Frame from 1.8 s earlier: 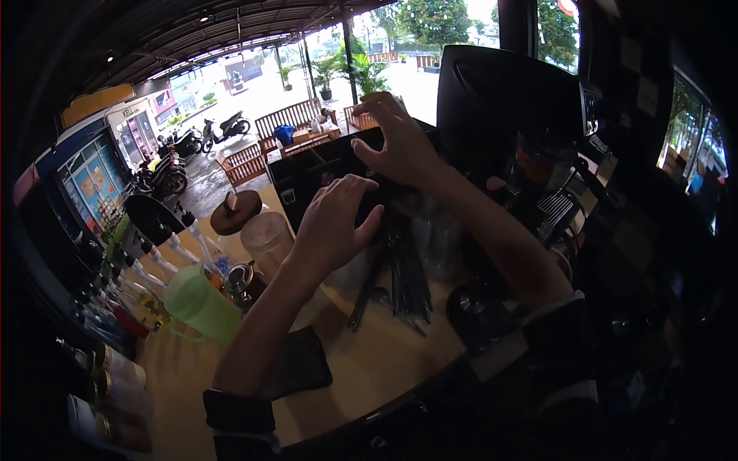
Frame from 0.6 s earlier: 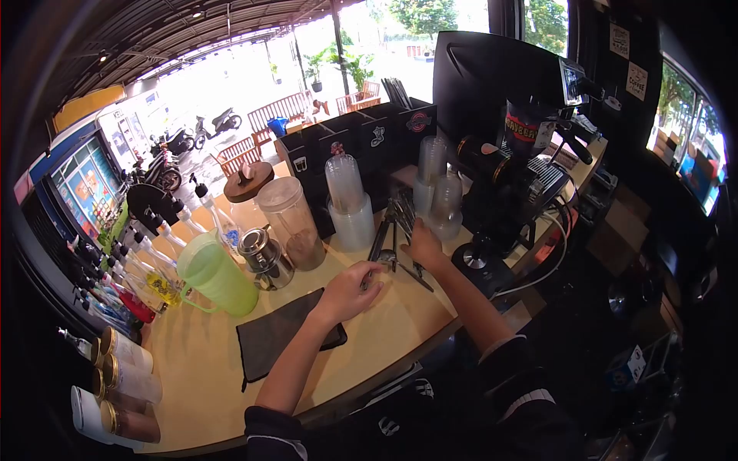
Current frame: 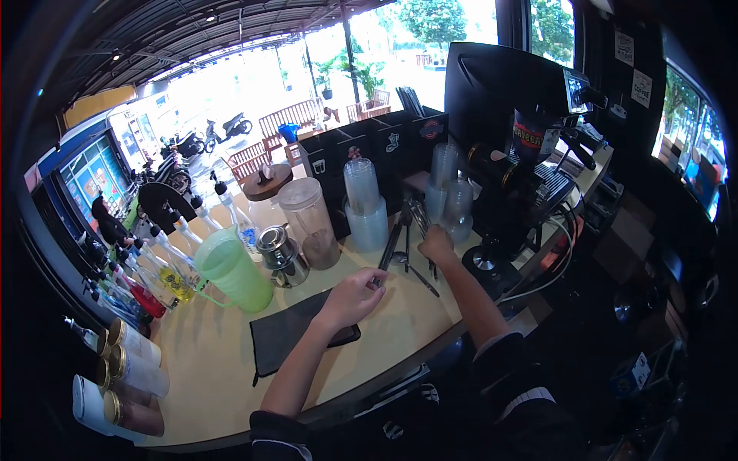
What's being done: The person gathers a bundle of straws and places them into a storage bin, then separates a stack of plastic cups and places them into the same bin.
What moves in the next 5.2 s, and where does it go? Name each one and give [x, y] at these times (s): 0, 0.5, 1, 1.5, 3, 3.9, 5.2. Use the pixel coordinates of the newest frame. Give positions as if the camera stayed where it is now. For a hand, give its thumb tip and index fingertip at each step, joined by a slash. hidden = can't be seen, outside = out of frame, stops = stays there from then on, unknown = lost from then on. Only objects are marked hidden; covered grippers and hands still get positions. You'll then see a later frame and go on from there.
large bundle of black wrapped straws: [421, 228] [418, 219] [331, 263] [281, 294] [281, 317] [314, 307] [320, 307]
left hand: [382, 288]/[382, 274] [382, 281]/[379, 266] [350, 280]/[336, 253] [311, 311]/[301, 309] [312, 332]/[311, 315] [333, 328]/[337, 325] [327, 326]/[333, 314]
right hand: [423, 244]/[432, 231] [410, 232]/[412, 226] [334, 291]/[325, 281] [289, 340]/[281, 306] [317, 362]/[312, 358] [315, 326]/[307, 320] [326, 321]/[321, 322]

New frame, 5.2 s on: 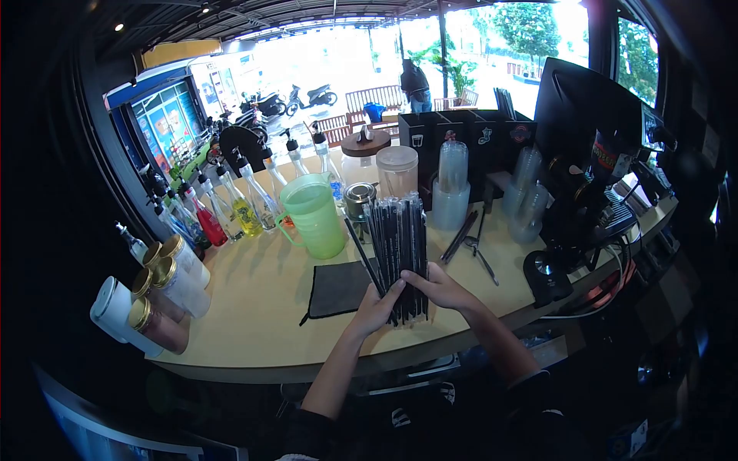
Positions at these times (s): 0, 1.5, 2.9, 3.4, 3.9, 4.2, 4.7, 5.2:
large bundle of black wrapped straws: [401, 256] [417, 257] [521, 78] [506, 105] [509, 94] [504, 97] [507, 102] [507, 102]
left hand: [401, 277]/[408, 269] [441, 275]/[432, 281] [496, 136]/[487, 113] [496, 136]/[492, 115] [495, 137]/[492, 116] [494, 138]/[492, 115] [502, 134]/[497, 109] [463, 212]/[461, 196]
right hand: [403, 270]/[395, 272] [397, 237]/[393, 210] [512, 63]/[518, 65] [506, 103]/[511, 102] [499, 97]/[520, 80] [495, 99]/[514, 80] [496, 104]/[517, 73] [481, 184]/[484, 175]

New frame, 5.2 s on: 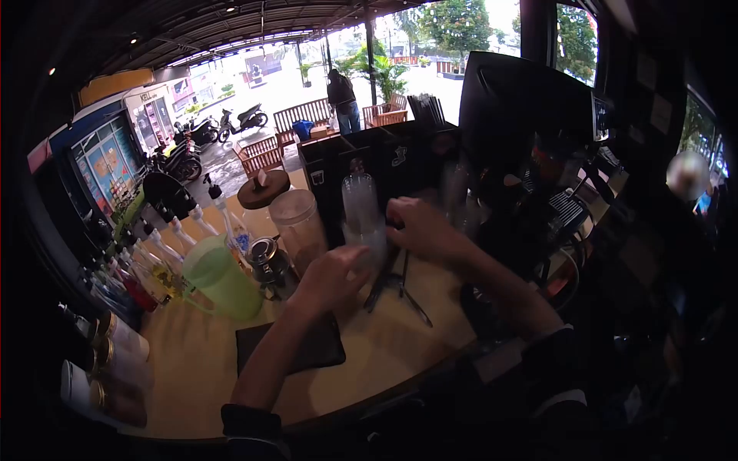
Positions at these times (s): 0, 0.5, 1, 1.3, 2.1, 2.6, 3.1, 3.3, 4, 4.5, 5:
small bunch of black wrapped straws: [381, 282] [385, 268] [392, 257] [389, 261] [284, 306] [273, 319] [262, 316] [268, 309] [320, 299] [436, 137] [456, 68]
left hand: [369, 268]/[367, 246] [380, 289]/[371, 279] [377, 275]/[376, 276] [375, 283]/[370, 283] [291, 324]/[306, 320] [288, 338]/[301, 332] [281, 322]/[294, 330] [290, 315]/[302, 318] [342, 309]/[341, 317] [411, 237]/[399, 206] [414, 147]/[406, 124]
right hand: [390, 226]/[394, 213] [410, 262]/[415, 258] [414, 265]/[419, 257] [423, 262]/[423, 261] [323, 315]/[324, 337] [300, 330]/[296, 340] [305, 354]/[303, 340] [295, 321]/[300, 292] [290, 292]/[303, 304] [416, 111]/[418, 137] [447, 53]/[445, 66]

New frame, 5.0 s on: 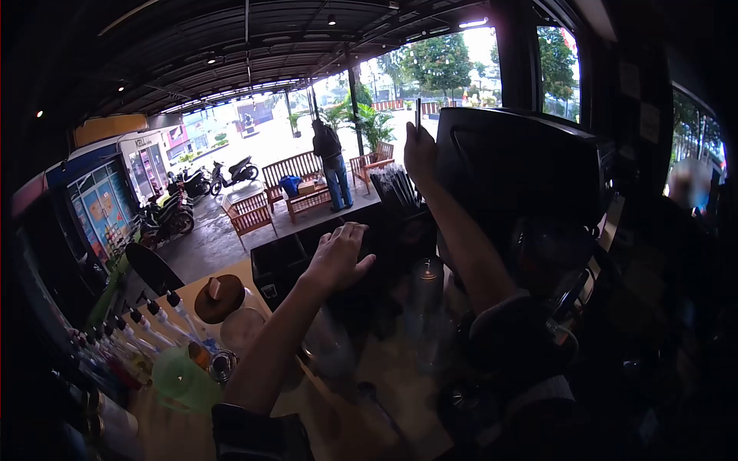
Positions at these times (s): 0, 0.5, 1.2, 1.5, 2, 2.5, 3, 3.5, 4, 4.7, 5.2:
small bunch of black wrapped straws: [417, 144] [402, 186] [401, 186] hidden hidden hidden hidden hidden hidden hidden hidden
clear plastic cup stack with yellow logo: [323, 338] [323, 338] [323, 338] [323, 338] [323, 338] [323, 338] [323, 338] [323, 338] [316, 325] [304, 372] [283, 404]
clear plastic cup stack: [329, 359] [329, 359] [329, 359] [329, 359] [329, 359] [329, 359] [329, 359] [329, 359] [328, 362] [317, 423] [303, 443]
dark grey cloth: [261, 446] [261, 446] [261, 446] [261, 446] [261, 446] [261, 446] [261, 446] [261, 446] [261, 446] [254, 460] outside
left hand: [372, 254]/[363, 223] [372, 251]/[368, 222] [367, 248]/[360, 219] [358, 249]/[353, 223] [354, 253]/[349, 225] [353, 255]/[349, 227] [338, 265]/[329, 230] [264, 418]/[244, 381] [291, 447]/[278, 424] [299, 459]/[280, 437] [294, 456]/[254, 423]
right hand: [409, 119]/[409, 135] [401, 181]/[408, 188] [370, 149]/[400, 130] [362, 169]/[376, 154] [367, 194]/[371, 173] [370, 191]/[375, 170] [354, 205]/[350, 176] [312, 367]/[305, 330] [312, 360]/[345, 311] [312, 424]/[309, 367] [301, 448]/[294, 395]

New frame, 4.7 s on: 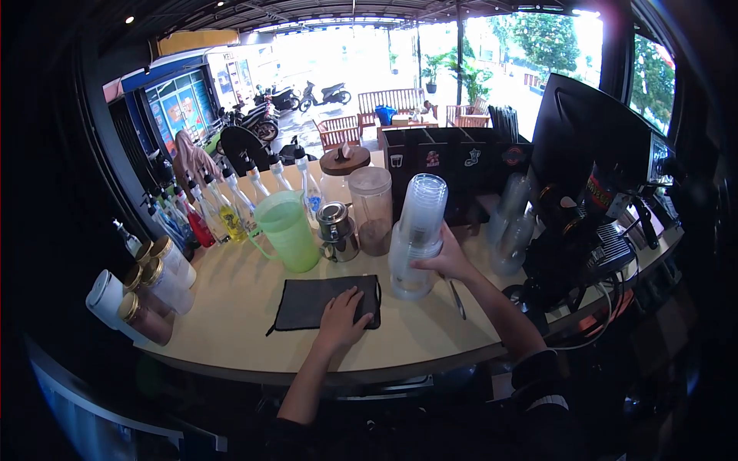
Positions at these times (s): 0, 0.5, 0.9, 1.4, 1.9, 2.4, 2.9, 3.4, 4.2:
clear plastic cup stack with yellow logo: [423, 212] [391, 241] [392, 246] [392, 245] [382, 217] [290, 261] [313, 282] [338, 281] [334, 282]
clear plastic cup stack: [412, 267] [390, 286] [393, 289] [393, 289] [388, 278] [389, 251] stops
dark grey cloth: [329, 303] [281, 309] stops
left hand: [369, 314]/[359, 289] [372, 303]/[348, 264] [405, 290]/[365, 240] [402, 290]/[368, 240] [404, 295]/[370, 238] [300, 289]/[256, 254] [311, 312]/[281, 278] [339, 314]/[303, 267] [329, 305]/[302, 270]
right hand: [413, 261]/[423, 215] [388, 288]/[400, 240] [394, 289]/[403, 242] [393, 288]/[401, 237] [388, 259]/[398, 199] [349, 272]/[320, 217] [358, 295]/[345, 275] [386, 291]/[372, 279] [381, 286]/[367, 276]

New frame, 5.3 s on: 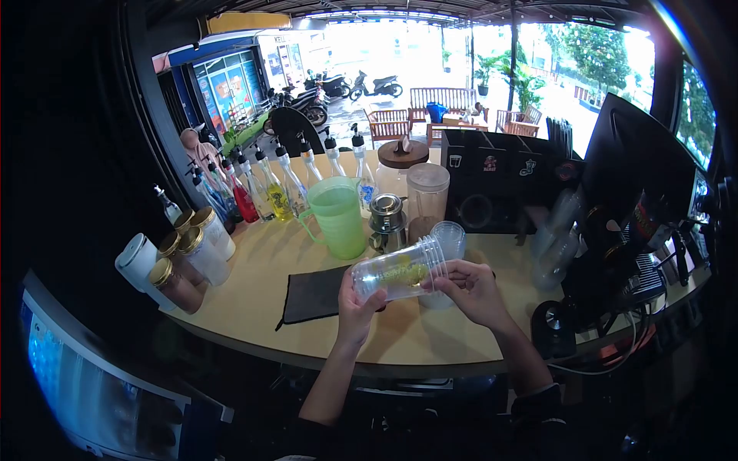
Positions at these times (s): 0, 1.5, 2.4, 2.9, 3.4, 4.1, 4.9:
clear plastic cup stack with yellow logo: [399, 271] [401, 273] [400, 275] [391, 264] [373, 243] [480, 108] [464, 129]
left hand: [383, 287]/[367, 262] [385, 295]/[370, 254] [387, 291]/[372, 253] [375, 273]/[370, 248] [361, 244]/[357, 208] [450, 138]/[434, 115] [460, 157]/[448, 133]
right hand: [436, 280]/[429, 271] [440, 278]/[432, 271] [437, 282]/[429, 276] [427, 283]/[419, 275] [407, 273]/[434, 248] [476, 98]/[488, 70] [457, 132]/[460, 112]

